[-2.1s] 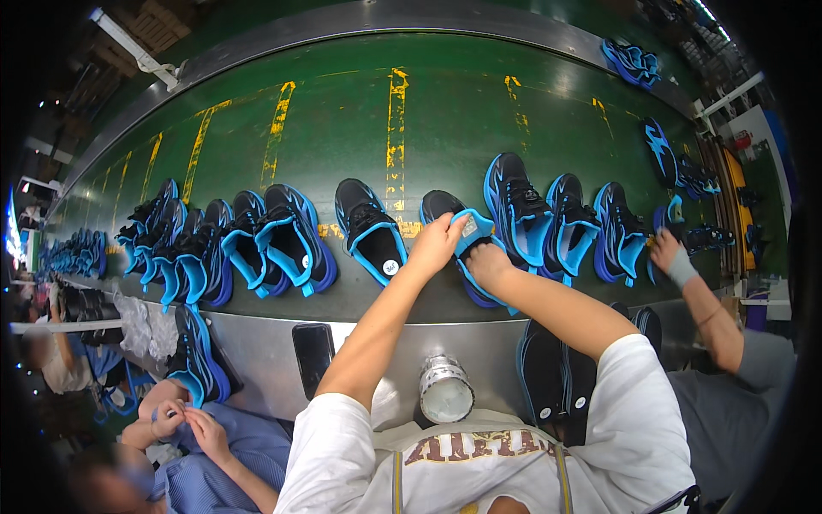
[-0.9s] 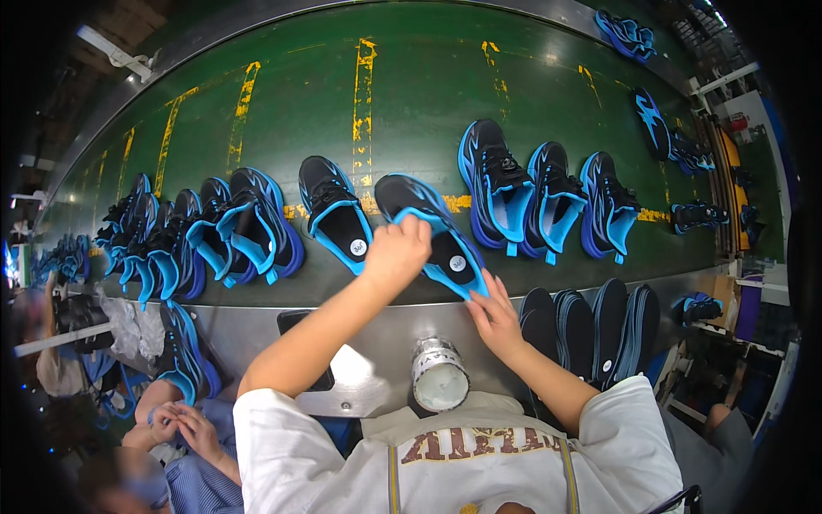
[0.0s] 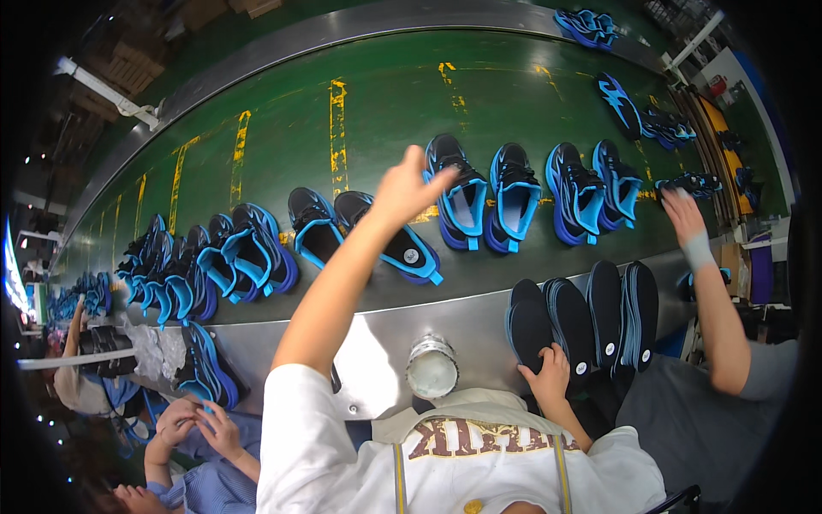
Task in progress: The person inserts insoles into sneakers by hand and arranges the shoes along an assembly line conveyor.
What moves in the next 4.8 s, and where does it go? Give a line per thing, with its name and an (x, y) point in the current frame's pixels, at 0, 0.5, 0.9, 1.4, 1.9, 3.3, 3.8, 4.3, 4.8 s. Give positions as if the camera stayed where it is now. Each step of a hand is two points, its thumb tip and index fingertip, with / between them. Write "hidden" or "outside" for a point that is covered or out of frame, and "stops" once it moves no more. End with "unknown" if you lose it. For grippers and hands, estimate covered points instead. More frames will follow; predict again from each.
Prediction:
black and blue sneaker: (456, 193) (460, 227) (452, 223) (456, 224) (453, 223) (463, 230) (464, 219) (465, 214) (473, 219)
black insole with blue underside: (529, 326) (547, 258) (465, 219) (463, 225) (460, 221) (477, 230) (479, 225) (481, 219) (482, 213)
left hand: (444, 176)/(418, 175) (462, 181)/(447, 187) (458, 183)/(443, 201) (458, 185)/(442, 208) (456, 189)/(443, 209) (474, 194)/(462, 210) (482, 208)/(467, 201) (489, 206)/(473, 195) (467, 186)/(451, 181)
right hand: (523, 370)/(542, 355) (554, 300)/(559, 285) (472, 241)/(475, 240) (480, 257)/(485, 250) (465, 247)/(467, 247) (482, 260)/(467, 248) (456, 247)/(449, 235) (453, 233)/(445, 225) (490, 243)/(480, 233)

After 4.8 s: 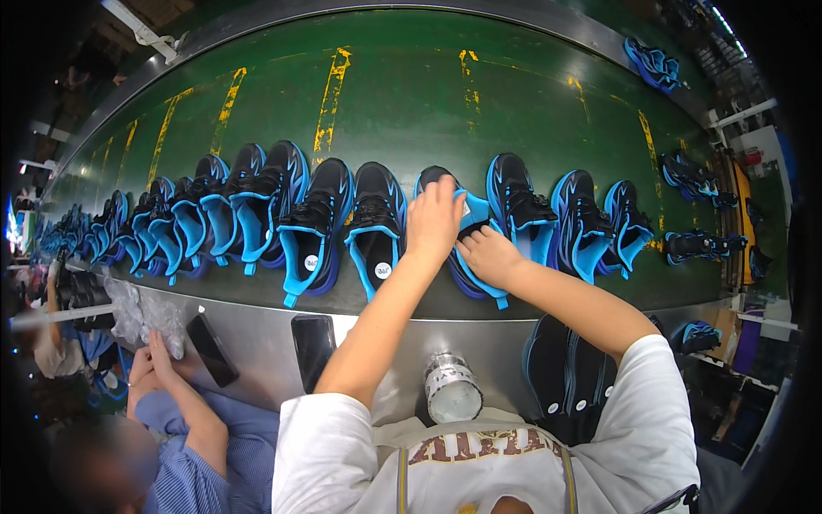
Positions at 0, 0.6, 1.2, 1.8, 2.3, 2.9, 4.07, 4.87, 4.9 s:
black and blue sneaker: (523, 209) (523, 209) (523, 209) (523, 209) (523, 209) (523, 209) (521, 241) stops
black insole with blue underside: (471, 239) (476, 268) (461, 253) (457, 245) (460, 246) hidden (471, 251) stops
black insole with blue underside: hidden (588, 354) (588, 354) (591, 355) (595, 355) (642, 295) (528, 251) stops
left hand: (463, 199)/(446, 189) (465, 245)/(461, 237) (444, 223)/(441, 216) (448, 214)/(431, 203) (444, 209)/(434, 205) (522, 231)/(519, 198) (538, 213)/(518, 225) (537, 218)/(518, 221) (536, 218)/(518, 218)
right hand: (475, 265)/(466, 250) (491, 318)/(496, 304) (570, 352)/(582, 333) (581, 384)/(604, 360) (587, 387)/(611, 365) (645, 323)/(640, 317) (538, 284)/(539, 281) (526, 273)/(526, 269) (526, 272)/(527, 269)

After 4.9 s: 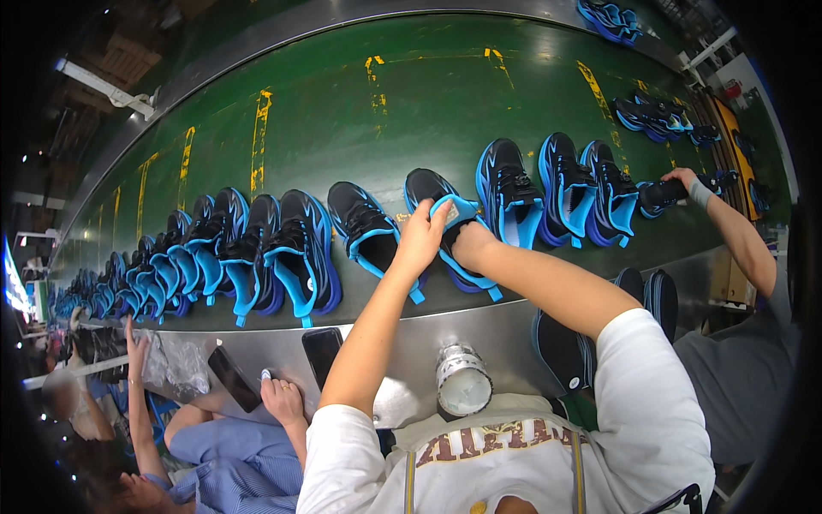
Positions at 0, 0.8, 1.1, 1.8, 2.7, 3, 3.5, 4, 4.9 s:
black and blue sneaker: (509, 195) (509, 195) (509, 195) (509, 195) (509, 195) (509, 195) (521, 211) stops
black insole with blue underside: (460, 235) (468, 262) (454, 250) (455, 250) (464, 250) stops
black insole with blue underside: (559, 351) (559, 351) (559, 351) (559, 351) (573, 320) (583, 323) (619, 230) (532, 214) (528, 219)
left hand: (446, 203)/(435, 208) (448, 250)/(440, 241) (422, 227)/(420, 219) (421, 222)/(414, 198) (462, 225)/(455, 227) (499, 206)/(485, 199) (528, 187)/(513, 172) (536, 186)/(517, 200) (526, 187)/(511, 204)
right hand: (468, 259)/(471, 256) (487, 317)/(488, 305) (498, 288)/(500, 274) (584, 297)/(590, 281) (568, 363)/(590, 335) (585, 360)/(601, 337) (633, 263)/(635, 258) (534, 234)/(533, 229) (530, 238)/(528, 237)

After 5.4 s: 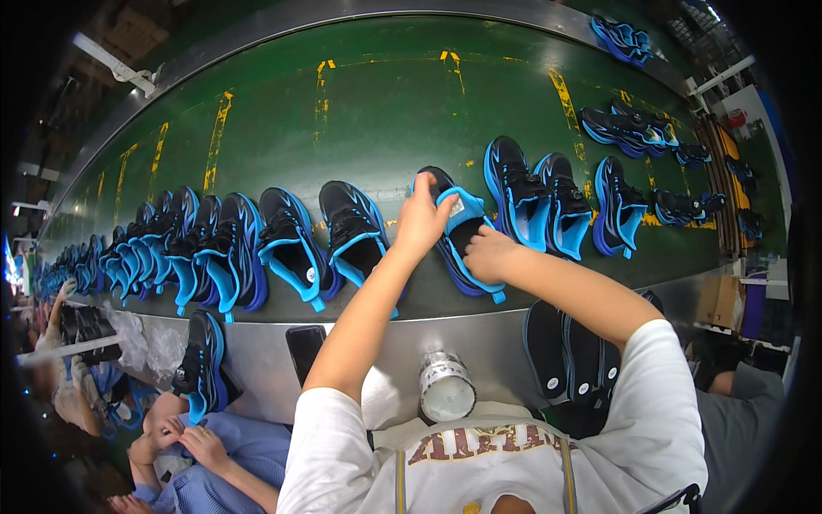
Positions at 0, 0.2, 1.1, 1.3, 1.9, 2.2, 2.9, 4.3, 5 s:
black and blue sneaker: (516, 194) (516, 194) (516, 194) (516, 194) (511, 206) (514, 229) (509, 233) (508, 232) (513, 226)
black insole with blue underside: (467, 238) (469, 250) (463, 252) (483, 261) stops
black insole with blue underside: (566, 346) (566, 346) (566, 346) (585, 342) (632, 306) (564, 276) (515, 240) (520, 254) (534, 241)
left hand: (453, 198)/(438, 194) (459, 218)/(457, 204) (438, 222)/(432, 216) (429, 197)/(431, 205) (527, 201)/(519, 172) (527, 192)/(499, 193) (522, 203)/(499, 205) (510, 229)/(505, 204) (503, 195)/(497, 198)
right hand: (475, 271)/(477, 264) (467, 292)/(483, 283) (540, 325)/(552, 302) (581, 358)/(598, 337) (633, 329)/(635, 320) (568, 272)/(568, 273) (517, 272)/(523, 259) (504, 286)/(517, 280) (525, 290)/(535, 268)

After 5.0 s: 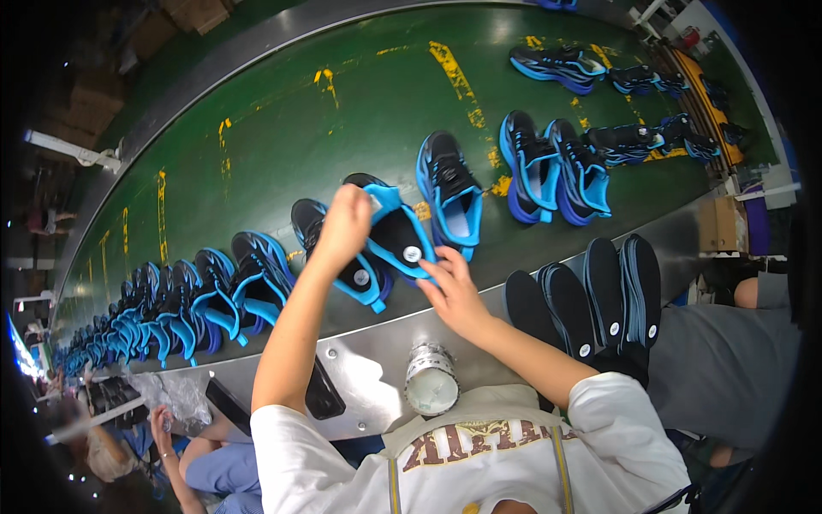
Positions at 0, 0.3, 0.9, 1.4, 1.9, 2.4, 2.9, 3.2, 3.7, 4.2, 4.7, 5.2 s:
black and blue sneaker: (450, 193) (450, 193) (466, 199) (481, 208) (473, 205) (470, 204) (470, 205) (468, 200) (471, 195) (469, 195) (468, 194) (473, 199)
black insole with blue underside: (530, 312) (533, 307) (578, 278) (518, 216) (496, 211) (485, 208) (486, 209) hidden hidden hidden hidden (493, 213)
left hand: (365, 201)/(363, 206) (366, 156)/(358, 176) (474, 171)/(455, 164) (471, 173)/(460, 184) (483, 190)/(455, 180) (473, 177)/(461, 195) (474, 177)/(463, 195) (491, 179)/(476, 174) (505, 202)/(488, 179) (502, 206)/(487, 180) (500, 203)/(485, 177) (472, 176)/(462, 192)
right hand: (423, 288)/(425, 263) (503, 312)/(509, 287) (599, 309)/(611, 280) (545, 246)/(545, 243) (505, 237)/(508, 222) (487, 226)/(489, 226) (507, 239)/(502, 234) (480, 226)/(466, 211) (459, 218)/(447, 203) (465, 218)/(453, 205) (462, 219)/(450, 208) (510, 257)/(501, 231)

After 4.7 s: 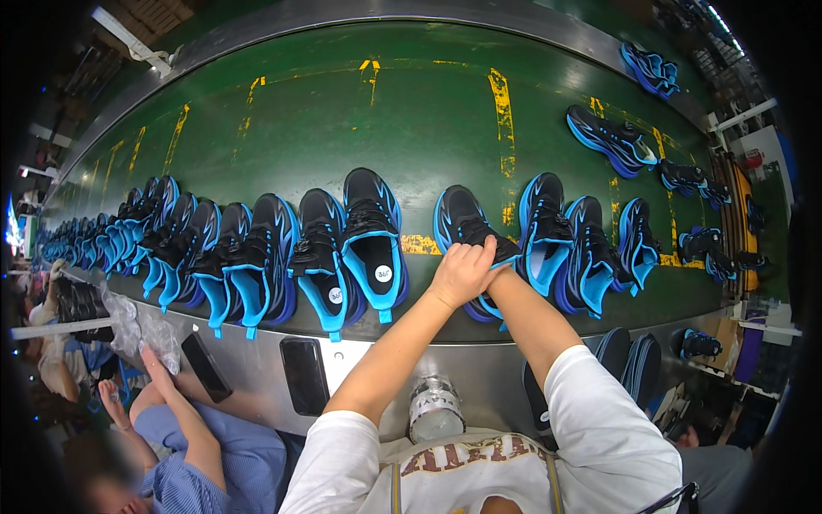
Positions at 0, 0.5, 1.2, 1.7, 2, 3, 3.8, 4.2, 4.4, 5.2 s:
black and blue sneaker: (473, 242) (474, 251) (473, 252) (462, 264) (465, 257) (471, 265) stops
black and blue sneaker: (545, 233) (545, 233) (545, 233) (545, 233) (545, 233) (545, 233) (549, 234) (581, 237) stops
black and blue sneaker: (588, 253) (588, 253) (588, 253) (588, 253) (588, 253) (605, 244) (614, 248) stops
black insole with blue underside: hidden (487, 274) (486, 272) (473, 285) (482, 276) (499, 297) stops
left hand: (499, 265)/(493, 236) (482, 229)/(466, 238) (473, 250)/(470, 237) (439, 281)/(429, 274) (454, 248)/(446, 242) (504, 403)/(500, 398) (498, 418)/(511, 410) (491, 406)/(510, 395) (491, 298)/(499, 287) (480, 286)/(482, 275)
right hand: (459, 260)/(452, 244) (488, 320)/(491, 289) (482, 322)/(486, 292) (471, 344)/(472, 334) (489, 318)/(491, 309) (597, 287)/(594, 277) (524, 289)/(511, 266) (573, 295)/(573, 277) (518, 311)/(522, 289) (508, 316)/(514, 299)

